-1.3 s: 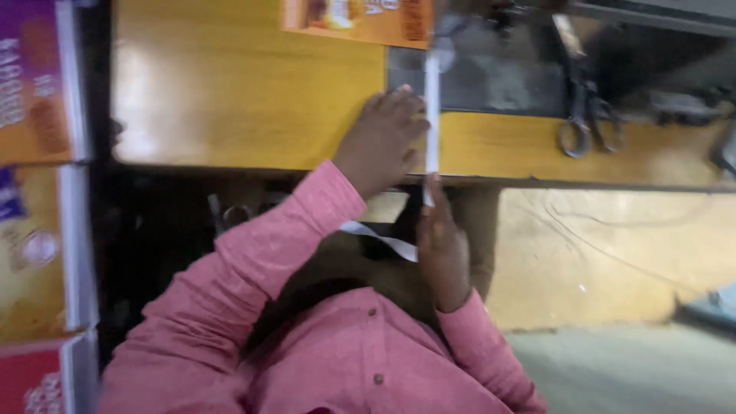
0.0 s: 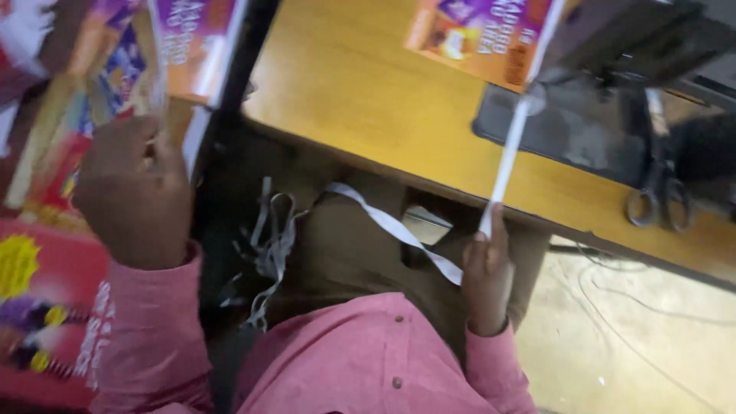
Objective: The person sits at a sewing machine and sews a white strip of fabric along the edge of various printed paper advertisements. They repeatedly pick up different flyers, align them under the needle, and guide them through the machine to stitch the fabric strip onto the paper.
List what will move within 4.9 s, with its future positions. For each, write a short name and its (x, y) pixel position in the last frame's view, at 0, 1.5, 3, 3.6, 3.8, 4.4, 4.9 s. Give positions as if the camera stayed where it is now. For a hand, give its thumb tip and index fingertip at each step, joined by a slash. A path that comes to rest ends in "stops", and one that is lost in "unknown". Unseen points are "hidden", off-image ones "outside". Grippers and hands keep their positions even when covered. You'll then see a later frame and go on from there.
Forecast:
white fabric strip: (499, 190) (505, 192) (515, 156) (525, 127) (528, 135) (511, 164) (506, 170)
yellow biscuit flyer: (98, 109) (436, 144) (462, 81) (470, 43) (474, 40) (468, 50) (462, 58)
left hand: (159, 142)/(169, 134) (500, 181)/(511, 152) (502, 153)/(506, 154) (517, 107)/(521, 108) (519, 109)/(523, 108) (528, 139)/(522, 129) (517, 148)/(519, 130)
right hand: (482, 235)/(496, 206) (491, 235)/(501, 200) (515, 184)/(515, 159) (527, 141)/(526, 116) (533, 147)/(533, 114) (497, 215)/(510, 181) (491, 224)/(504, 186)

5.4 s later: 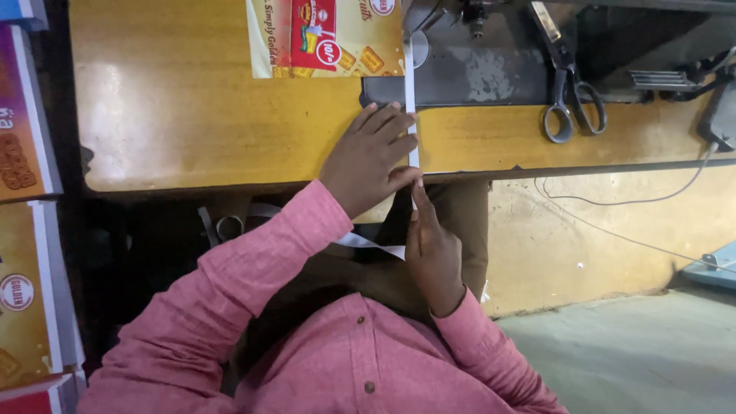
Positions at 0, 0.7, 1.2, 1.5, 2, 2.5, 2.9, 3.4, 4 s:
white fabric strip: (414, 155) (415, 159) (409, 174) (406, 184) (406, 169) (418, 189) (419, 180) (420, 183) (417, 172)
red soy sauce flyer: (35, 400) (35, 400) (35, 400) outside outside (309, 135) (327, 150) (334, 145) (333, 137)
left hand: (426, 172)/(417, 140) (424, 148)/(416, 115) (147, 336)/(70, 303) outside outside (398, 128)/(398, 131) (392, 168)/(390, 133) (401, 155)/(394, 122) (389, 146)/(419, 116)
right hand: (412, 217)/(410, 181) (414, 208)/(415, 169) (413, 222)/(417, 191) (411, 228)/(412, 196) (412, 224)/(414, 191) (417, 214)/(422, 174) (425, 218)/(428, 181) (427, 217)/(427, 183) (416, 223)/(423, 188)

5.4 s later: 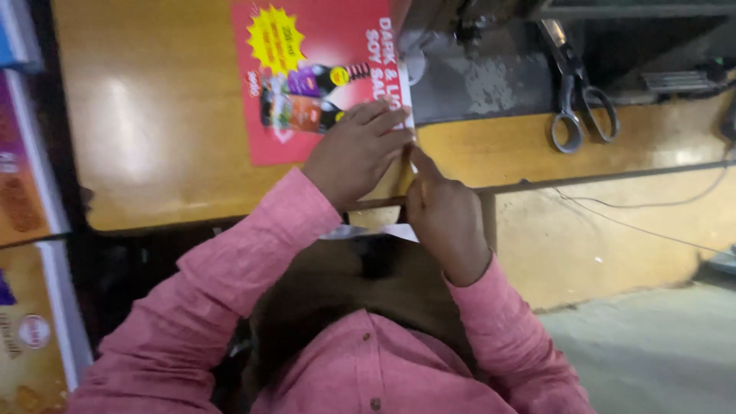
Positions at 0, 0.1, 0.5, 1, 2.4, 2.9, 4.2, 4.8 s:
white fabric strip: (412, 152) (413, 143) (410, 116) (419, 144) (413, 182) (414, 175) (414, 157) (415, 158)
red soy sauce flyer: (325, 80) (325, 70) (320, 24) (321, 33) (318, 48) (318, 48) hidden hidden
left hand: (407, 152)/(414, 138) (406, 141)/(415, 126) (400, 104)/(410, 89) (401, 120)/(420, 109) (419, 177)/(411, 154) (427, 182)/(412, 153) (420, 159)/(414, 133) (422, 160)/(413, 136)
right hand: (416, 181)/(411, 151) (419, 169)/(411, 138) (414, 134)/(409, 108) (425, 169)/(419, 127) (413, 242)/(411, 203) (413, 239)/(410, 197) (422, 218)/(419, 179) (414, 215)/(412, 172)

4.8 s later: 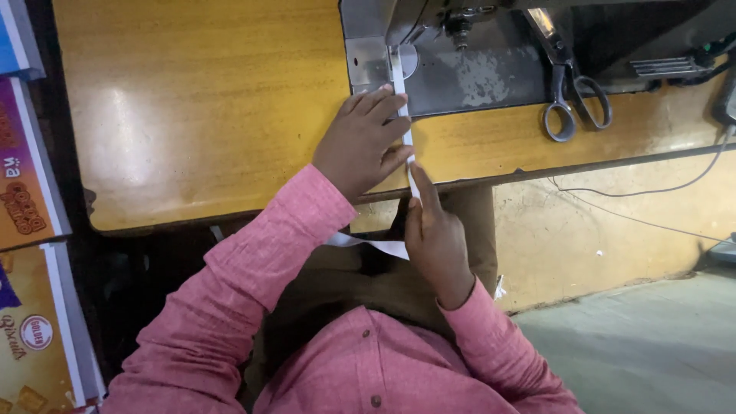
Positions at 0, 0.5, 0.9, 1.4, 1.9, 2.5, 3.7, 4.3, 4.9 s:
white fabric strip: (409, 147) (411, 166) (411, 169) (415, 171) (412, 163) (413, 167) stops
left hand: (416, 150)/(407, 127) (421, 195)/(412, 169) (421, 187)/(409, 174) (392, 128)/(413, 117) (395, 136)/(403, 123) (424, 172)/(410, 145) (428, 193)/(414, 167) stops
right hand: (410, 204)/(407, 160) (418, 239)/(414, 201) (417, 241)/(412, 201) (428, 245)/(428, 207) (426, 247)/(420, 207) (417, 241)/(411, 203) stops

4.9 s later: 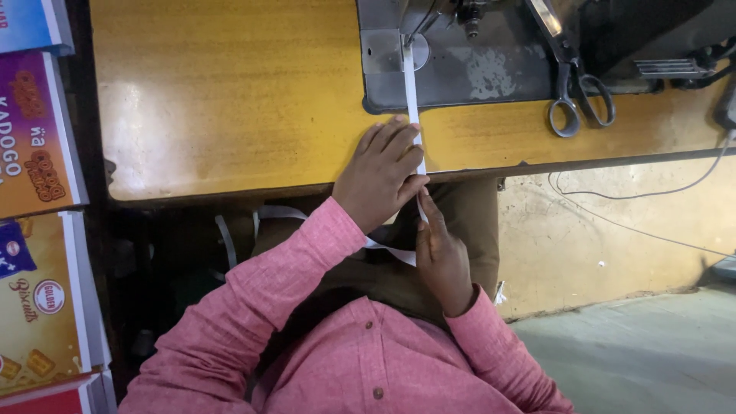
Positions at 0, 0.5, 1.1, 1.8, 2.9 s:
white fabric strip: (420, 155) (421, 155) (420, 157) (420, 155) (413, 108)
left hand: (432, 179)/(420, 154) (433, 178)/(421, 153) (433, 178)/(421, 153) (434, 172)/(419, 150) (411, 109)/(411, 99)
right hand: (422, 226)/(421, 192) (422, 227)/(421, 191) (421, 228)/(421, 191) (421, 225)/(420, 187) (423, 137)/(413, 111)

